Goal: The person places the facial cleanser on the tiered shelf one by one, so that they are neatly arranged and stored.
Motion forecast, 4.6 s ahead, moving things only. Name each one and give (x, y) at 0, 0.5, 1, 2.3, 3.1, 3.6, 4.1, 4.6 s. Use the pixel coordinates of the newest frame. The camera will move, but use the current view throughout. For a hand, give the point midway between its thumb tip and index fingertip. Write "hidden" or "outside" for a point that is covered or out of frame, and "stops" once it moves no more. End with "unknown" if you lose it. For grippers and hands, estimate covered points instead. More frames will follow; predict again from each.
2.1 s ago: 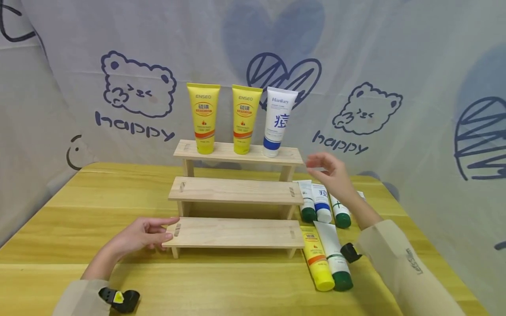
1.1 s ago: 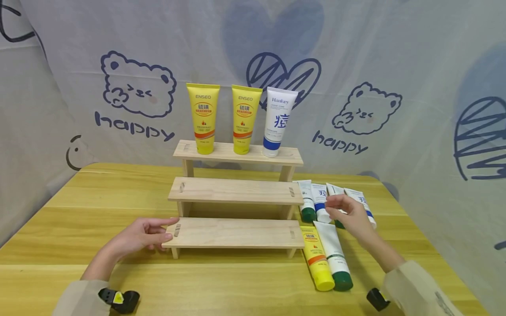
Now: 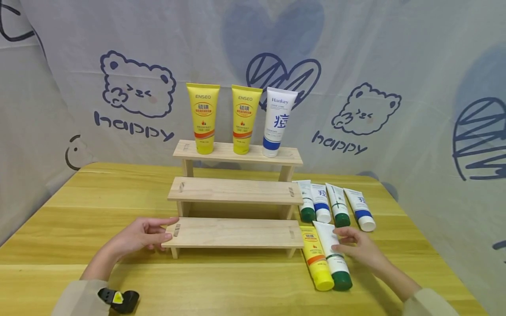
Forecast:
white tube with green cap: (334, 256) (333, 256) (336, 256) (339, 229) (323, 211) (308, 204) (293, 195) (273, 186)
right hand: (326, 235) (322, 240) (326, 239) (330, 212) (321, 197) (309, 192) (295, 185) (275, 177)

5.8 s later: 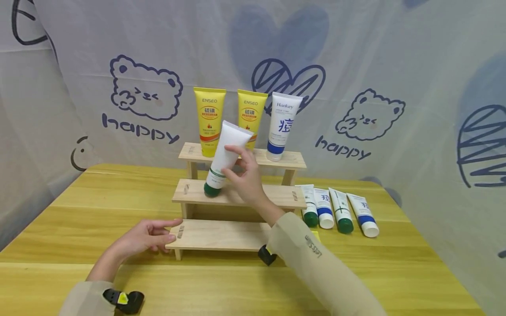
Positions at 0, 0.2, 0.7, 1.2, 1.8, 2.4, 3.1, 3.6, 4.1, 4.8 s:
white tube with green cap: (225, 159) (220, 159) (208, 160) stops
yellow cleanser tube: (316, 237) (316, 237) (316, 237) (316, 237) (316, 237) (316, 237) (316, 237) (316, 237) (316, 237) (321, 262)
right hand: (224, 157) (218, 158) (207, 161) (208, 164) (221, 173) (251, 186) (284, 204) (300, 216) (316, 229) (310, 243)

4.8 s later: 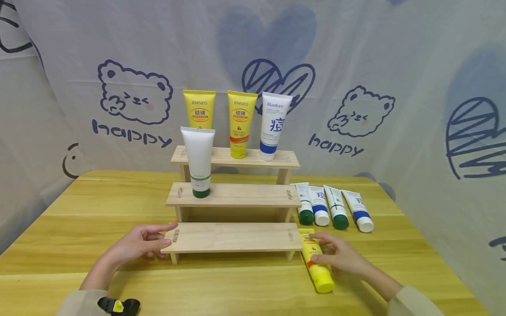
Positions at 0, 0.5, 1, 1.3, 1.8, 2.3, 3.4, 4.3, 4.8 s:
yellow cleanser tube: (315, 260) (315, 260) (319, 247) (321, 242) (320, 228) (311, 213) (279, 171) (243, 164) (238, 165)
right hand: (305, 241) (303, 244) (309, 231) (313, 225) (312, 213) (304, 201) (279, 164) (239, 162) (236, 167)

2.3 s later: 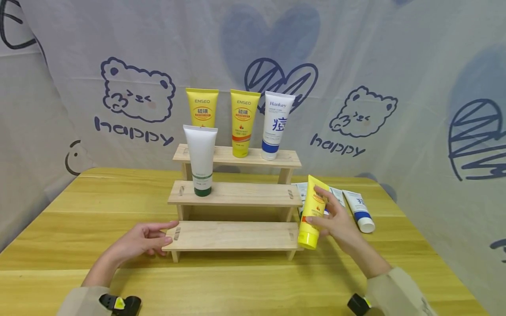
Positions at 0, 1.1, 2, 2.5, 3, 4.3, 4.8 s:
yellow cleanser tube: (313, 212) (281, 170) (245, 163) (240, 164) stops
right hand: (305, 200) (281, 164) (241, 161) (237, 166) (246, 175) (282, 198) (299, 205)

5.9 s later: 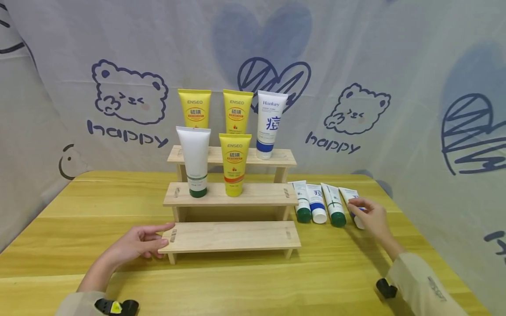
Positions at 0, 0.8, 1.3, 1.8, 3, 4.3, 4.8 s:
white and blue tube: (353, 205) (356, 208) (355, 208) (356, 209) (368, 193) (348, 180) (334, 174)
right hand: (342, 201) (348, 201) (346, 205) (347, 206) (354, 191) (338, 179) (325, 173)

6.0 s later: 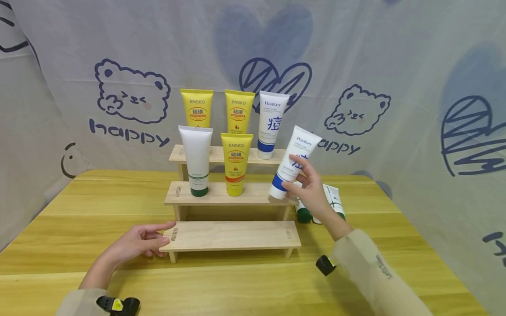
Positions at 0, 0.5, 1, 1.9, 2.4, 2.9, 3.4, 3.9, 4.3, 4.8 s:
white and blue tube: (293, 162) (275, 164) (269, 163) stops
right hand: (283, 168) (266, 169) (260, 172) (273, 183) (292, 183) (311, 182) (322, 187) (330, 200) stops

